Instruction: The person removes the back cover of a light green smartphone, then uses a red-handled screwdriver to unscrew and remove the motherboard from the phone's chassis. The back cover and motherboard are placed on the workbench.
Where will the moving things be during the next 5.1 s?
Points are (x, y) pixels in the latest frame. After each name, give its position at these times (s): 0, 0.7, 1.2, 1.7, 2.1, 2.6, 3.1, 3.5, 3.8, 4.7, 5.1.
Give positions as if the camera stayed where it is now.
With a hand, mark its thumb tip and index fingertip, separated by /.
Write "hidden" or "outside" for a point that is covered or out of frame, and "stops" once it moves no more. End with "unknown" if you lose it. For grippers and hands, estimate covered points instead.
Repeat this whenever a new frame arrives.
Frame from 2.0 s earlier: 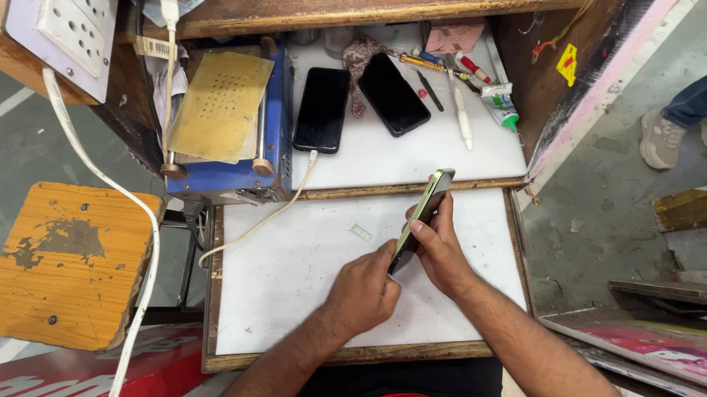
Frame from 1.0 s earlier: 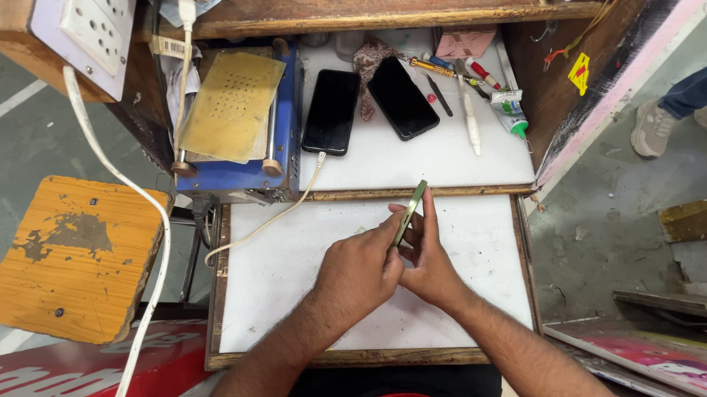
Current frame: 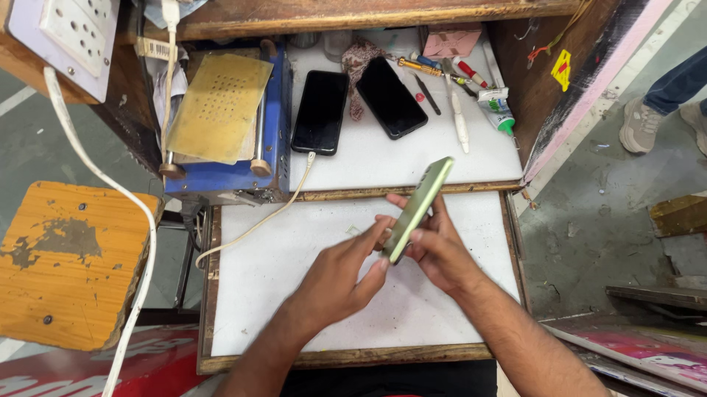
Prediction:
light green smartphone (black chassis): (418, 211) (415, 209) (411, 211) (398, 226) (370, 270) (379, 268) (411, 277) (392, 277) (388, 277) (377, 280) (380, 279)
light green phone back cover: (415, 210) (413, 208) (409, 210) (398, 226) (370, 260) (382, 259) (414, 266) (388, 271) (382, 274) (366, 274) hidden
left hand: (387, 264)/(386, 215) (373, 263)/(385, 231) (374, 264)/(380, 235) (380, 276)/(378, 252) (348, 261)/(355, 249) (409, 286)/(358, 224) (442, 298)/(399, 244) (347, 238)/(357, 219) (260, 210)/(247, 209) (241, 222)/(239, 217) (361, 278)/(370, 266)
right hand: (411, 235)/(426, 177) (410, 231)/(424, 182) (403, 235)/(427, 181) (427, 226)/(381, 224) (408, 254)/(389, 234) (417, 284)/(389, 246) (435, 283)/(432, 263) (427, 277)/(412, 251) (431, 280)/(395, 252) (414, 274)/(386, 254) (413, 272)/(385, 252)

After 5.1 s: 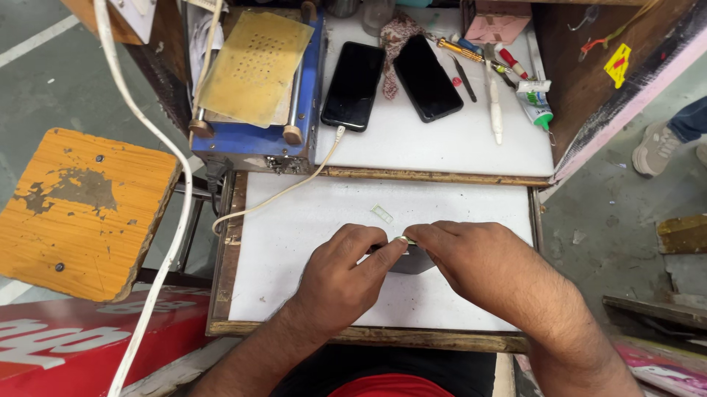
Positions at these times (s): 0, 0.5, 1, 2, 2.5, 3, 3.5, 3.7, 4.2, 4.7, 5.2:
light green smartphone (black chassis): (409, 256) (410, 259) (412, 261) (410, 255) (415, 255) (423, 261) (431, 265) (433, 262) (437, 260) (436, 260) (426, 263)
left hand: (390, 252)/(403, 240) (389, 262)/(399, 243) (391, 267)/(393, 253) (393, 247)/(395, 233) (389, 257)/(397, 239) (402, 249)/(408, 235) (410, 260)/(422, 243) (412, 262)/(416, 245) (419, 256)/(419, 241) (414, 246)/(411, 232) (410, 246)/(411, 231)
right hand: (440, 253)/(414, 231) (435, 253)/(405, 229) (424, 251)/(408, 228) (426, 241)/(414, 225) (427, 242)/(411, 223) (430, 247)/(409, 227) (449, 255)/(436, 235) (459, 251)/(441, 232) (450, 251)/(435, 230) (435, 242)/(427, 231) (436, 246)/(427, 229)

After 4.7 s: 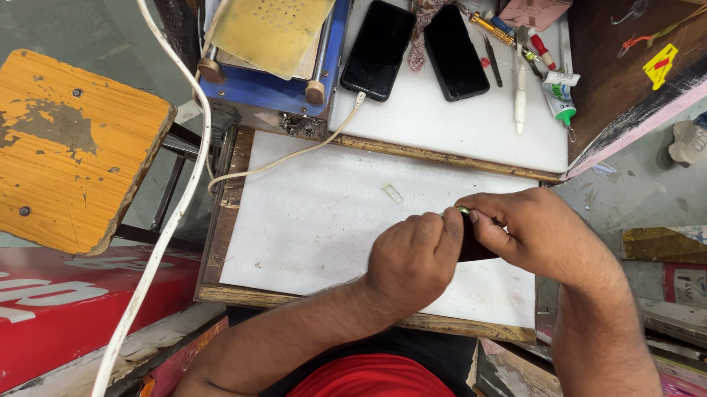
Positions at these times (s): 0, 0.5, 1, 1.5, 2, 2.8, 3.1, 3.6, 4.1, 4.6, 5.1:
light green smartphone (black chassis): (468, 239) (455, 242) (451, 241) (462, 241) (450, 239) (457, 243) (451, 238) (441, 231) (456, 228) (456, 225) (448, 236)
light green phone back cover: hidden hidden hidden hidden hidden hidden hidden (428, 223) (455, 218) (455, 217) (445, 228)
left hand: (448, 223)/(449, 207) (442, 223)/(446, 207) (433, 224)/(443, 204) (436, 206)/(436, 197) (426, 211)/(433, 199) (436, 237)/(436, 214) (426, 230)/(431, 213) (291, 124)/(281, 108) (439, 235)/(440, 220) (446, 238)/(435, 231) (424, 260)/(434, 219)
right hand: (468, 221)/(458, 209) (467, 225)/(456, 207) (466, 220)/(452, 208) (453, 208)/(445, 200) (462, 213)/(470, 216) (466, 226)/(453, 211) (466, 216)/(450, 201) (488, 197)/(465, 192) (482, 205)/(483, 200) (466, 205)/(474, 200) (462, 209)/(471, 205)

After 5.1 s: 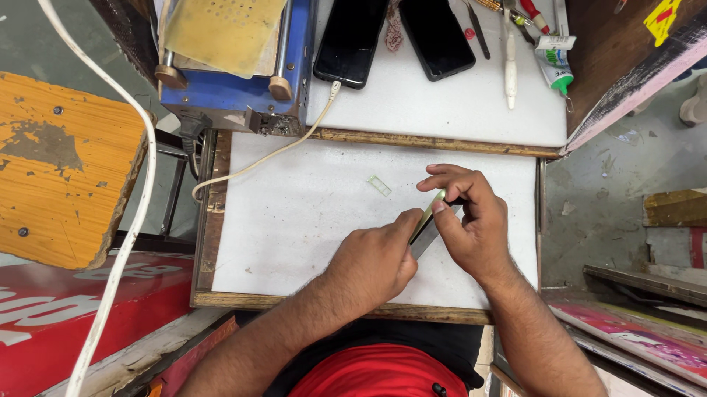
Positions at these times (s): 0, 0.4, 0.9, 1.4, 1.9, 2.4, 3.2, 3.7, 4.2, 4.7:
light green smartphone (black chassis): (426, 229) (422, 229) (429, 230) (399, 216) (380, 208) (382, 213) (441, 207) (434, 196) stops
light green phone back cover: (423, 222) (418, 225) (427, 228) (400, 205) (381, 206) (383, 210) (441, 207) (432, 194) stops
left hand: (404, 256)/(413, 212) (383, 276)/(398, 227) (389, 279)/(408, 242) (362, 194)/(359, 177) (372, 210)/(328, 158) (388, 228)/(326, 166) (396, 230)/(401, 225) (417, 262)/(419, 224) (401, 261)/(407, 219) (397, 262)/(405, 216)
right hand: (440, 201)/(448, 197) (448, 192)/(456, 187) (464, 188)/(476, 184) (461, 234)/(448, 220) (435, 245)/(427, 225) (429, 245)/(423, 230) (468, 197)/(414, 183) (430, 221)/(448, 160) (408, 248)/(454, 162) (405, 247)/(455, 161)

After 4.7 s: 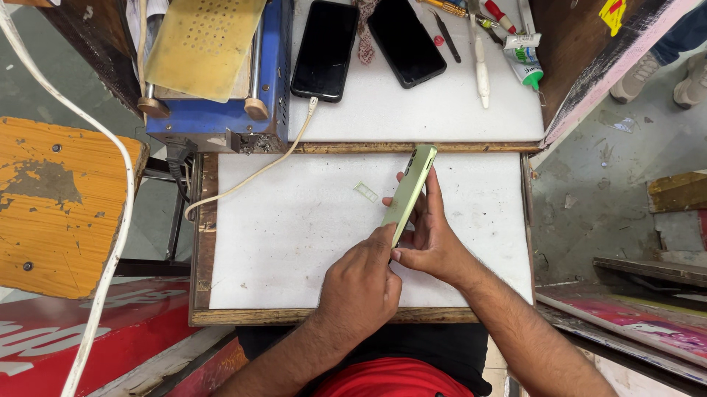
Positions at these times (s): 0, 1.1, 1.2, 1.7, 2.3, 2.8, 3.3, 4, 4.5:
light green smartphone (black chassis): (409, 198) (413, 201) (413, 202) (417, 199) (407, 202) (403, 204) (398, 208) (400, 199) (413, 217)
light green phone back cover: (407, 197) (411, 200) (411, 201) (414, 197) (406, 198) (398, 193) (391, 193) (398, 195) (410, 215)
left hand: (383, 269)/(385, 223) (392, 253)/(398, 218) (393, 251)/(397, 219) (391, 250)/(396, 218) (387, 246)/(391, 191) (381, 231)/(379, 193) (373, 229)/(372, 199) (393, 238)/(389, 186) (417, 262)/(418, 194)
right hand: (390, 253)/(432, 164) (404, 258)/(432, 166) (404, 261)/(431, 165) (399, 257)/(433, 165) (381, 260)/(424, 193) (380, 248)/(410, 208) (386, 248)/(402, 218) (383, 264)/(405, 214) (429, 227)/(444, 176)

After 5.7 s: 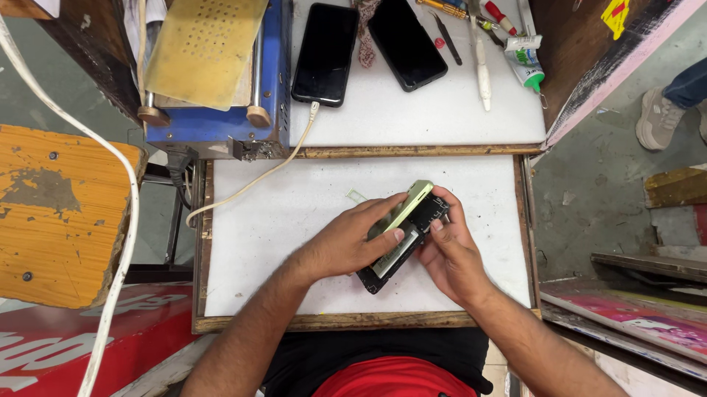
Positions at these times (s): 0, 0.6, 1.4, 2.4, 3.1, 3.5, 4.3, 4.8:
light green smartphone (black chassis): (404, 241) (407, 254) (401, 262) (404, 256) (405, 254) (403, 241) (392, 228) (392, 228)
light green phone back cover: (398, 219) (399, 200) (371, 202) (384, 199) (363, 179) stops
left hand: (401, 232)/(402, 192) (380, 218)/(382, 185) (364, 257)/(355, 240) (344, 198)/(341, 192) (352, 240)/(337, 199) (381, 283)/(372, 236) outside/(498, 392) outside
right hand: (436, 222)/(434, 190) (439, 261)/(443, 220) (423, 239)/(420, 226) (436, 215)/(432, 206) (442, 206)/(439, 198) (442, 203)/(439, 194) (520, 192)/(517, 183) (503, 155)/(503, 141)

